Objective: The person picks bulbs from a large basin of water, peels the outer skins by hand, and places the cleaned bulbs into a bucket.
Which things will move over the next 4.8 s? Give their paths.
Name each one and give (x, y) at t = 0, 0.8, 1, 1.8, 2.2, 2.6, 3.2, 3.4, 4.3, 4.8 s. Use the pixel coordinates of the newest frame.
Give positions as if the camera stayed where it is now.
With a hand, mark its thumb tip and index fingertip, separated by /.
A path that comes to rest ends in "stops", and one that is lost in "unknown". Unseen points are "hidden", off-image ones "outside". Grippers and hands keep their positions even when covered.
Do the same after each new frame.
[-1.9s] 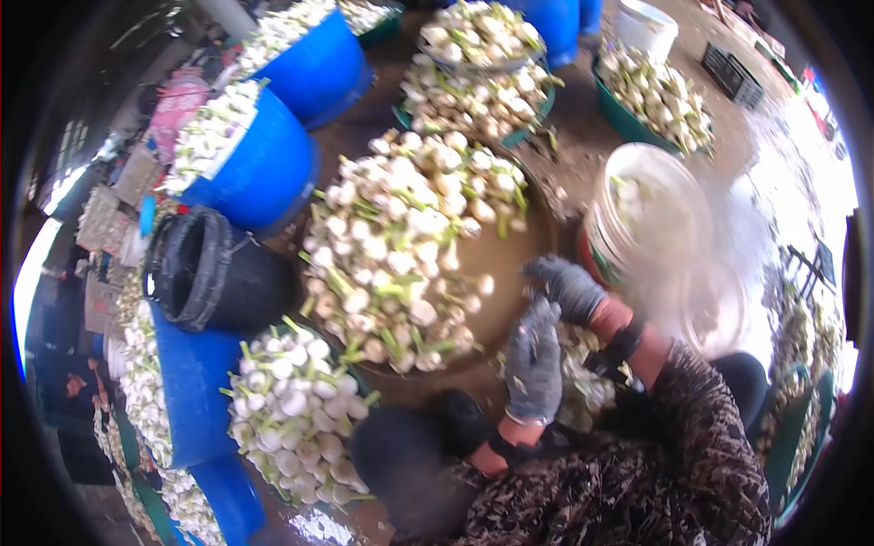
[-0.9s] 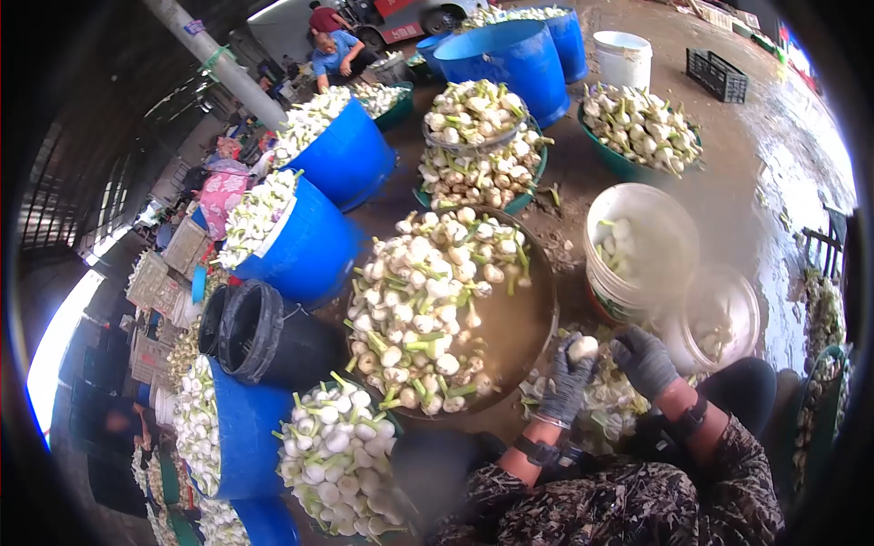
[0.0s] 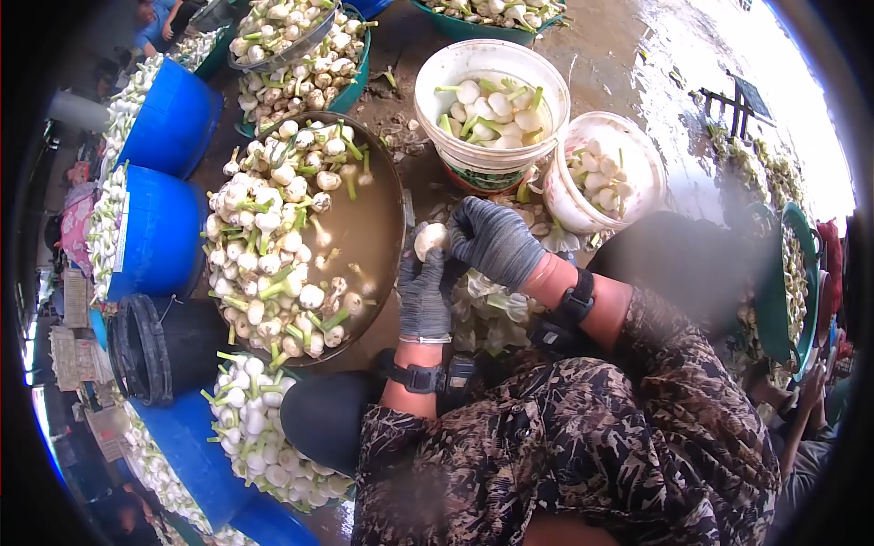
white bulb with green stem: (432, 240) (436, 256) (444, 264) (438, 240) (411, 243) (407, 253) (436, 219) hidden hidden hidden
white bulb with green stem: hidden hidden hidden hidden hidden hidden hidden hidden (403, 246) (433, 235)
left hand: (436, 245)/(430, 226) (428, 256)/(447, 228) (457, 270)/(454, 230) (448, 265)/(431, 236) (398, 249)/(415, 232) (412, 251)/(402, 235) (367, 258)/(383, 263) (377, 270)/(398, 277) (391, 258)/(398, 237) (443, 244)/(427, 227)
right hand: (454, 234)/(460, 228) (463, 255)/(464, 243) (460, 253)/(467, 245) (458, 247)/(461, 251) (492, 288)/(502, 267) (459, 243)/(459, 229) (462, 231)/(476, 231) (457, 125)/(452, 140) (403, 270)/(390, 227) (460, 225)/(465, 221)

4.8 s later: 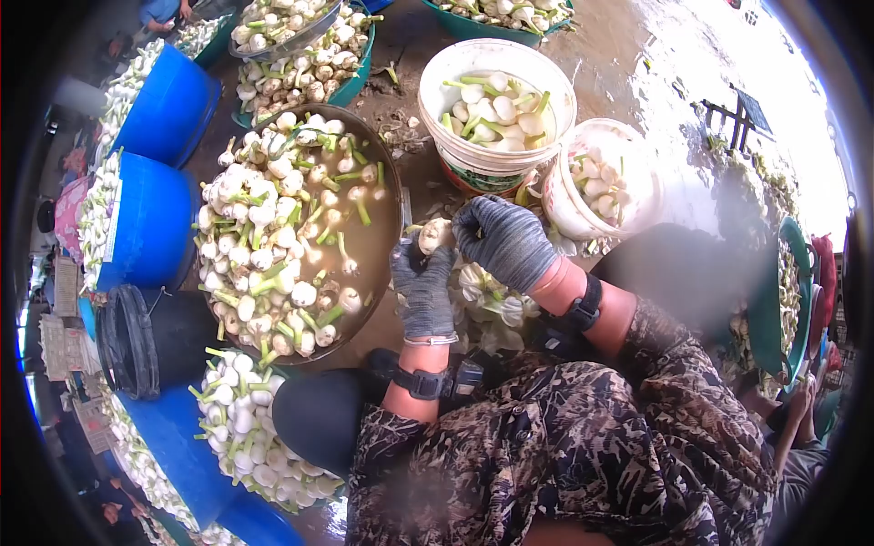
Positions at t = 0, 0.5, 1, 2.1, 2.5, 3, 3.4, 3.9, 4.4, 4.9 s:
white bulb with green stem: (434, 236) (430, 234) (433, 245) (429, 253) (437, 249) hidden hidden hidden hidden hidden
white bulb with green stem: hidden hidden hidden hidden hidden hidden hidden (418, 248) (441, 243) (427, 247)
left hand: (444, 246)/(428, 227) (427, 247)/(417, 227) (428, 249)/(439, 229) (418, 250)/(415, 224) (436, 239)/(439, 221) (415, 259)/(406, 234) (347, 280)/(343, 263) (407, 253)/(417, 234) (451, 246)/(442, 230) (411, 249)/(422, 227)
right hand: (463, 228)/(468, 224) (462, 212)/(468, 211) (461, 242)/(457, 229) (460, 236)/(466, 246) (456, 253)/(463, 224) (444, 214)/(439, 197) (367, 279)/(358, 276) (414, 280)/(407, 231) (466, 236)/(474, 229) (467, 227)/(467, 216)

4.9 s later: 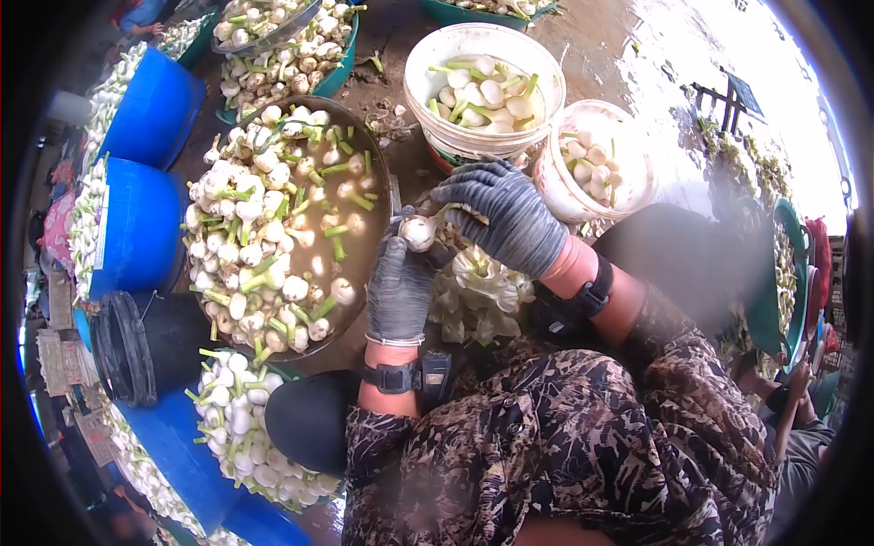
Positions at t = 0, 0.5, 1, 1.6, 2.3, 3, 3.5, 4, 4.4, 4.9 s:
white bulb with green stem: (418, 232) (441, 248) (425, 241) (433, 245) hidden hidden hidden hidden hidden hidden
white bulb with green stem: hidden hidden hidden hidden hidden (377, 220) (429, 220) (427, 232) (427, 233) (419, 238)
small peeling knife: hidden hidden hidden hidden hidden (375, 243) (450, 208) hidden hidden hidden
left hand: (401, 235)/(412, 212) (455, 260)/(441, 220) (432, 252)/(414, 214) (420, 239)/(429, 222) (407, 253)/(403, 231) (360, 258)/(350, 248) (430, 226)/(421, 208) (439, 240)/(422, 220) (431, 244)/(418, 225) (427, 245)/(415, 213)
right hand: (458, 210)/(457, 198) (454, 230)/(461, 226) (440, 238)/(445, 230) (479, 257)/(489, 250) (437, 184)/(436, 163) (365, 194)/(369, 205) (461, 212)/(462, 202) (454, 228)/(461, 220) (452, 221)/(459, 215) (490, 187)/(494, 183)

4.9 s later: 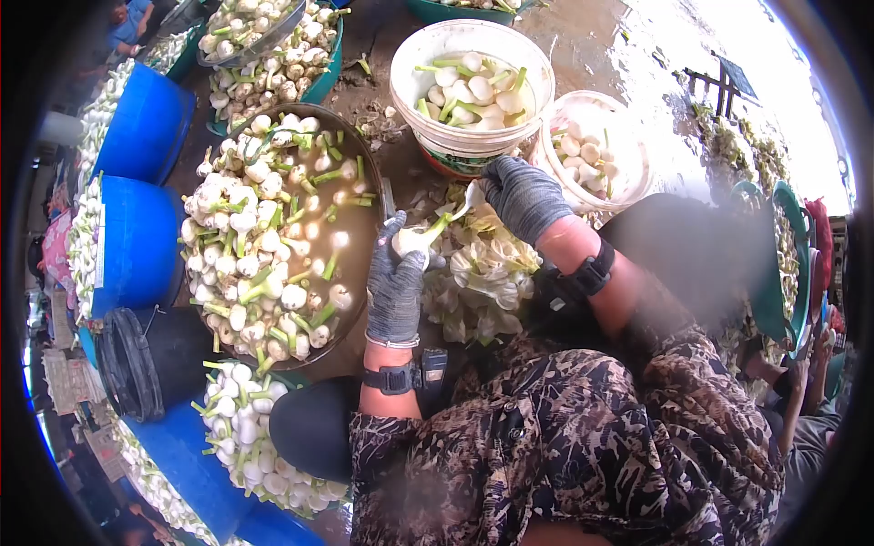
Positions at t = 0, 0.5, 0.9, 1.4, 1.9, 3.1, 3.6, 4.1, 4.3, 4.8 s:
white bulb with green stem: (411, 242) (417, 249) (429, 256) (432, 249) (431, 246) (405, 230) hidden hidden hidden hidden
white bulb with green stem: hidden hidden hidden hidden hidden hidden hidden (333, 260) (354, 236) (409, 232)
small peeling knife: hidden hidden hidden hidden hidden (471, 260) (424, 249) (388, 241) (376, 238) hidden
left hand: (419, 249)/(406, 217) (423, 258)/(412, 213) (440, 264)/(417, 218) (440, 262)/(427, 227) (446, 262)/(425, 219) (406, 237)/(391, 210) (399, 253)/(379, 226) (329, 279)/(314, 263) (339, 273)/(317, 270) (410, 240)/(394, 220)
right hand: (482, 186)/(485, 181) (452, 228)/(444, 217) (446, 247)/(450, 236) (443, 239)/(447, 234) (446, 228)/(450, 223) (459, 238)/(465, 256) (499, 118)/(478, 136) (345, 259)/(343, 248) (346, 224)/(354, 218) (437, 216)/(439, 205)

